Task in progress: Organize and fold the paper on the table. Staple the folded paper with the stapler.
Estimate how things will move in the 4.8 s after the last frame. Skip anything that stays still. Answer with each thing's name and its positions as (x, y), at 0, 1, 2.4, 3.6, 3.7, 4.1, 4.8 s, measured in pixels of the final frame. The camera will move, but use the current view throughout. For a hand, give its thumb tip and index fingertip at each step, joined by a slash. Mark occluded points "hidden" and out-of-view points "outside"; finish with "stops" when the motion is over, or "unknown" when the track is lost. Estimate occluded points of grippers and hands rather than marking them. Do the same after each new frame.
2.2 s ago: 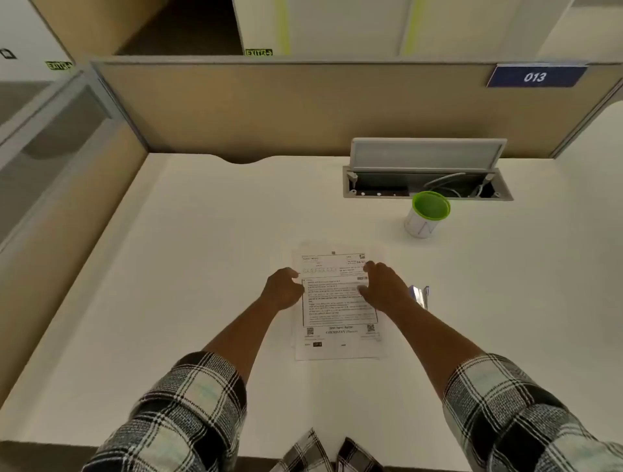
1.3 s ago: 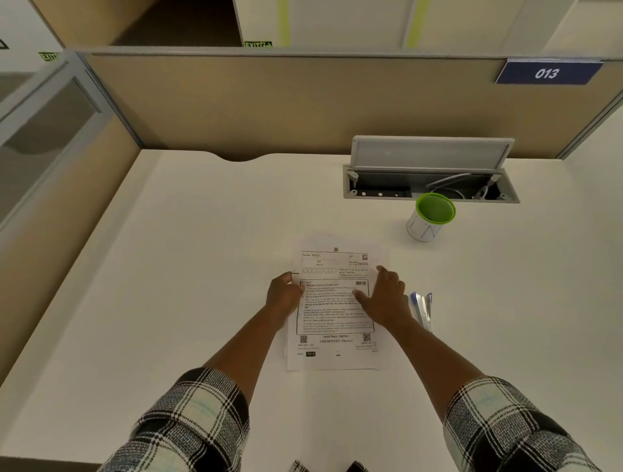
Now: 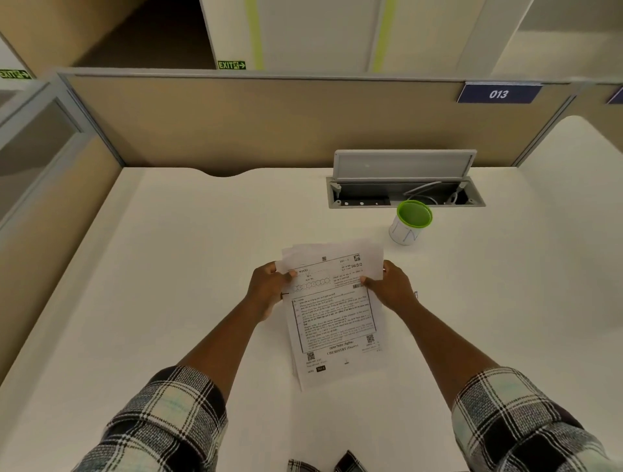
stack of printed paper sheets: (333, 309) (349, 304) (351, 305) (331, 311) (331, 311) (332, 310) (327, 316)
small silver and blue stapler: (413, 302) (413, 302) hidden (406, 299) (398, 286) (348, 274) (347, 276)
left hand: (295, 274)/(296, 267) (312, 275)/(296, 258) (328, 250)/(313, 253) (320, 261)/(310, 265) (317, 263)/(309, 264) (314, 268)/(311, 267) (312, 270)/(314, 274)
right hand: (360, 278)/(373, 269) (352, 281)/(346, 273) (366, 279)/(392, 288) (401, 287)/(411, 284) (400, 280)/(402, 278) (358, 273)/(355, 272) (345, 289)/(344, 274)

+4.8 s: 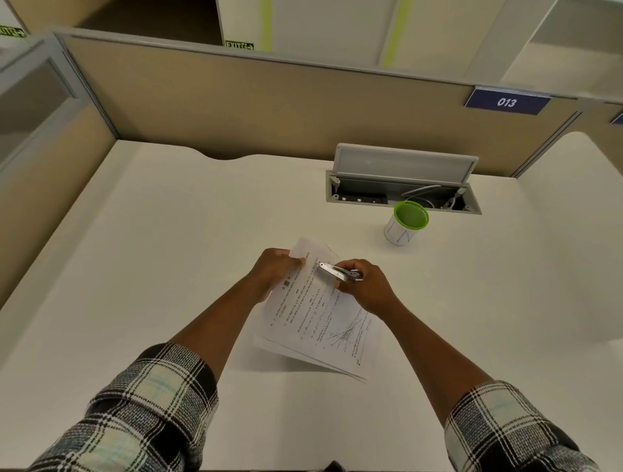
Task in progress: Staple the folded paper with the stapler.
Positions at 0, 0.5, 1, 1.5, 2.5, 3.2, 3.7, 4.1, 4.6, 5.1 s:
stack of printed paper sheets: (314, 309) (314, 306) (315, 313) (317, 321) (317, 319) (314, 322) (316, 325) (317, 324) (315, 311) (314, 313)
left hand: (303, 262)/(305, 266) (311, 260)/(311, 267) (308, 262)/(306, 272) (315, 264)/(306, 273) (315, 270)/(312, 274) (315, 268)/(313, 274) (316, 271)/(311, 277) (314, 268)/(311, 276) (313, 262)/(312, 269) (316, 263)/(314, 271)

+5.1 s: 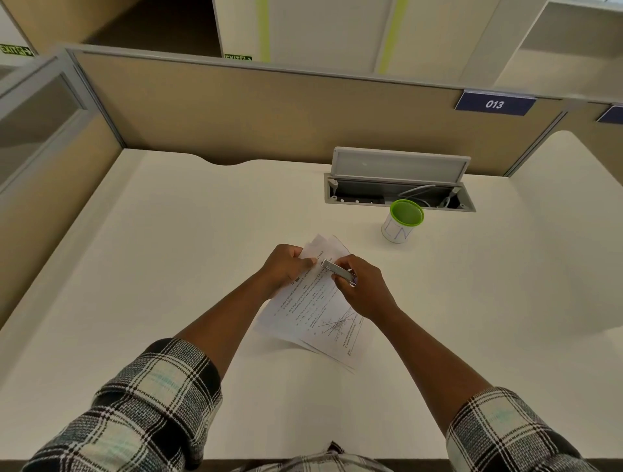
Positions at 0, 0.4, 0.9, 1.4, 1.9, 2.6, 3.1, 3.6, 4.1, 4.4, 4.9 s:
left hand: (315, 258)/(314, 266) (316, 258)/(314, 267) (315, 257)/(314, 268) (318, 258)/(314, 270) (312, 258)/(311, 268) (315, 259)/(309, 270) (320, 257)/(315, 269) (326, 259)/(319, 262) (327, 250)/(314, 270) (324, 256)/(316, 268) (322, 263)/(321, 266)

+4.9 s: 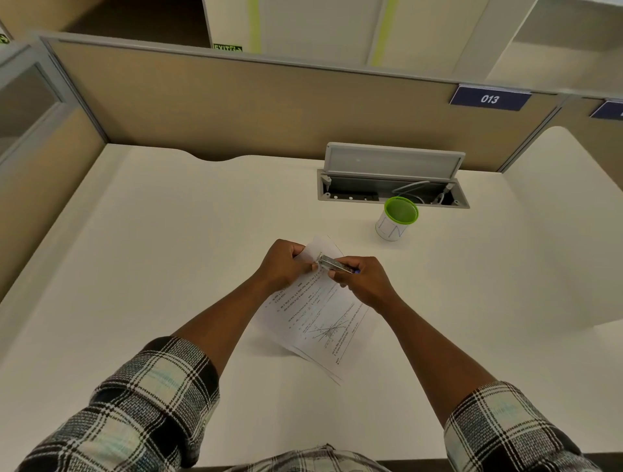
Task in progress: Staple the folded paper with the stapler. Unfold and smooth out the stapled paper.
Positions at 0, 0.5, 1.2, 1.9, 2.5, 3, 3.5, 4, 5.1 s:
stack of printed paper sheets: (314, 308) (313, 300) (318, 296) (308, 302) (329, 299) (319, 289) (309, 273) (304, 274) (302, 275)
small silver and blue stapler: (337, 265) (342, 268) (376, 253) (389, 259) (389, 261) stops
left hand: (316, 264)/(314, 267) (313, 256)/(309, 258) (316, 252)/(309, 259) (307, 258)/(294, 261) (321, 245)/(322, 249) (326, 234)/(310, 236) (308, 231)/(306, 230) (309, 235)/(311, 237) (308, 232)/(314, 239)
right hand: (331, 272)/(327, 265) (332, 275)/(330, 266) (370, 260)/(364, 263) (379, 279)/(383, 281) (332, 267)/(333, 257) (328, 246)/(324, 238) (302, 258)/(307, 234) (319, 233)/(317, 233) (320, 239)/(316, 238)

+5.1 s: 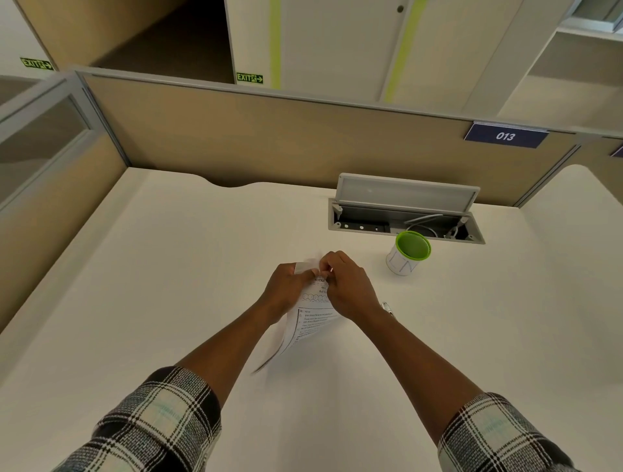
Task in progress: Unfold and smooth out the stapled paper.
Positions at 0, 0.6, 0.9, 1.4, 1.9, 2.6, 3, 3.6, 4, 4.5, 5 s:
left hand: (316, 268)/(322, 276) (316, 266)/(314, 287) (317, 275)/(319, 280) (318, 282)/(319, 273) (313, 286)/(314, 277) (310, 278)/(315, 281) (316, 279)/(321, 285) (321, 287)/(318, 280) (325, 284)/(321, 281) (321, 274)/(309, 297) (318, 276)/(310, 297)
right hand: (328, 275)/(324, 275) (325, 278)/(325, 270) (329, 286)/(332, 259) (333, 287)/(335, 280) (327, 285)/(331, 283) (323, 283)/(327, 279) (325, 283)/(329, 275) (330, 277)/(336, 256) (329, 281)/(323, 279) (329, 288)/(326, 280) (330, 288)/(329, 281)

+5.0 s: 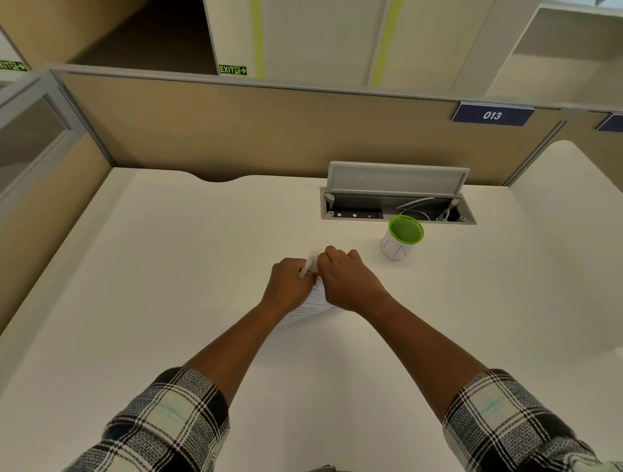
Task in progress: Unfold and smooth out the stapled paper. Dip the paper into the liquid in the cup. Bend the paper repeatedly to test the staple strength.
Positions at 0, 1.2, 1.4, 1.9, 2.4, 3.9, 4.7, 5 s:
stack of printed paper sheets: (312, 302) (316, 340) (311, 350) (320, 355) (320, 355) (308, 349) (323, 296) (323, 271)
left hand: (313, 265)/(306, 286) (305, 277)/(302, 278) (304, 286)/(299, 286) (313, 304)/(304, 278) (312, 308)/(302, 283) (288, 325)/(268, 313) (295, 297)/(295, 285) (301, 285)/(293, 264)
right hand: (326, 276)/(324, 269) (354, 269)/(362, 268) (355, 280)/(354, 274) (390, 255)/(388, 256) (419, 219)/(410, 221) (333, 342)/(352, 325) (353, 293)/(353, 282) (353, 281)/(357, 263)

